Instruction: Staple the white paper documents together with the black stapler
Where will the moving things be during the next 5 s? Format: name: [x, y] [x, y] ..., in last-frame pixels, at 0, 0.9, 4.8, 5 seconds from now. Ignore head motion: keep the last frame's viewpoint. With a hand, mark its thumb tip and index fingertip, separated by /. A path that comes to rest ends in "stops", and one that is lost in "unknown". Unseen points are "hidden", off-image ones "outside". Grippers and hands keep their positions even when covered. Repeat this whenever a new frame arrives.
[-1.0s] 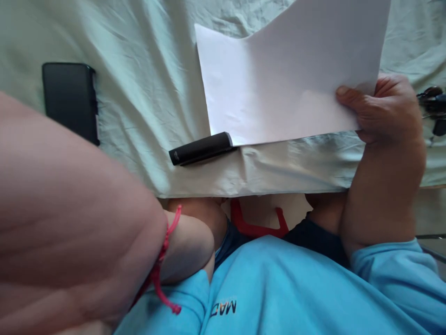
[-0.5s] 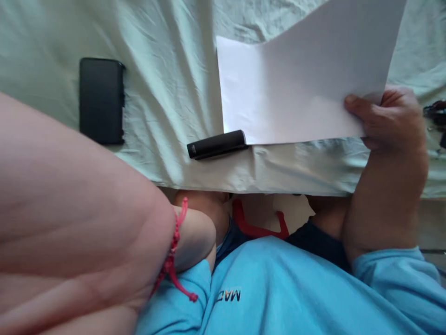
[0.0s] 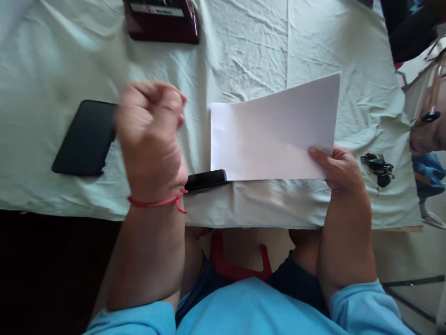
stack of white papers: [277, 137] [273, 125] [270, 109] [276, 124]
left hand: [177, 100]/[176, 97] [219, 149]/[213, 147] [221, 129]/[218, 140] unknown
right hand: [307, 150]/[308, 149] [309, 138]/[312, 138] [308, 145]/[312, 144] [308, 145]/[313, 142]

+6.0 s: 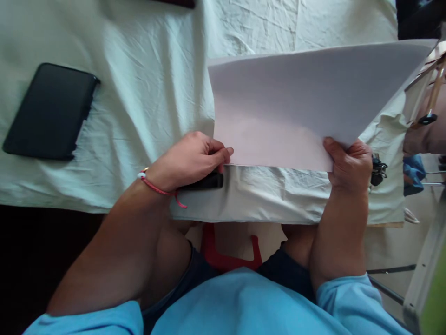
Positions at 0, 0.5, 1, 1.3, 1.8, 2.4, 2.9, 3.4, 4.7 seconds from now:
stack of white papers: [296, 110] [296, 111] [293, 114] [289, 123] [285, 120] [285, 114] [284, 123] [289, 123] [286, 126]
left hand: [234, 151]/[224, 170] [227, 141]/[218, 164] [225, 141]/[220, 161] [230, 146]/[222, 165] [225, 136]/[223, 144] [228, 161]/[219, 127] [226, 162]/[206, 116] [226, 162]/[212, 122] [218, 155]/[211, 127]
right hand: [323, 140]/[330, 136] [324, 142]/[330, 136] [320, 144]/[327, 140] [315, 147]/[321, 144] [314, 148]/[319, 145] [315, 145]/[319, 145] [314, 149]/[317, 145] [314, 148]/[319, 144] [319, 150]/[322, 147]

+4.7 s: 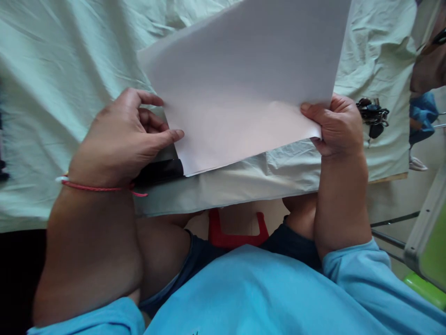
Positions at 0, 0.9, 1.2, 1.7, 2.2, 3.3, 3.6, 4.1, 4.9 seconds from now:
stack of white papers: [251, 82] [248, 81] [245, 73] [241, 79] [243, 81] [257, 74] [268, 62] [261, 86] [270, 90]
black stapler: [157, 172] [157, 172] [157, 172] [157, 172] [170, 167] [123, 111] [110, 107] [98, 114] [98, 114]
left hand: [181, 139]/[165, 106] [176, 133]/[177, 135] [176, 126]/[172, 133] [172, 126]/[170, 132] [171, 119]/[167, 120] [129, 122]/[126, 89] [137, 109]/[119, 61] [204, 119]/[196, 124] [195, 124]/[192, 132]
right hand: [298, 106]/[304, 102] [304, 95]/[307, 102] [296, 94]/[299, 98] [293, 104]/[300, 103] [293, 105]/[299, 99] [295, 106]/[300, 92] [311, 104]/[318, 92] [309, 111]/[311, 99] [315, 104]/[315, 93]

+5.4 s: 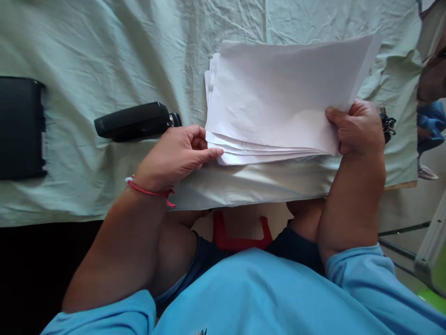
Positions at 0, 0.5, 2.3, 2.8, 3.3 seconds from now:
stack of white papers: [282, 100] [283, 101] [277, 125] [285, 134] [266, 70]
right hand: [323, 114]/[323, 105] [324, 114]/[324, 104] [320, 120]/[336, 107] unknown

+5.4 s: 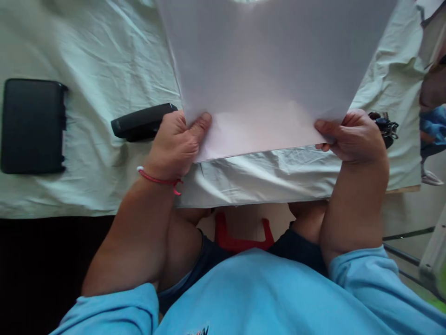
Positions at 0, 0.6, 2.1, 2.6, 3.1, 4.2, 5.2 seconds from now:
stack of white papers: [268, 70] [271, 84] [255, 64] [245, 56] [249, 66] [252, 79] [270, 103]
black stapler: [143, 123] [143, 123] [143, 123] [143, 123] [143, 123] [162, 129] [155, 130]
left hand: [221, 114]/[218, 124] [209, 137]/[201, 115] [200, 147]/[188, 139] [201, 148]/[189, 132] [143, 99]/[140, 92] [180, 129]/[179, 120] [243, 159]/[251, 124]
right hand: [312, 126]/[322, 128] [308, 117]/[317, 120] [298, 107]/[306, 112] [286, 108]/[296, 107] [287, 109]/[294, 109] [292, 110]/[303, 116] [314, 124]/[326, 125]

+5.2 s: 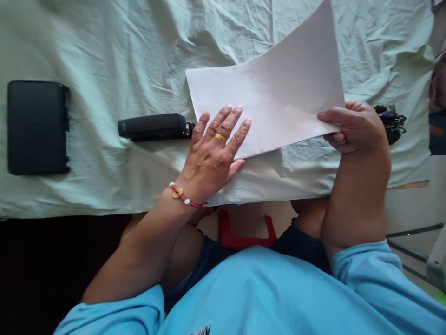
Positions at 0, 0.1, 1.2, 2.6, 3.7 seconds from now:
stack of white papers: [272, 98] [272, 96] hidden [271, 91] [279, 105]
left hand: [244, 156]/[252, 120] [243, 154]/[248, 117] [234, 182]/[236, 157] [224, 181]/[230, 158] [105, 39]/[123, 47]

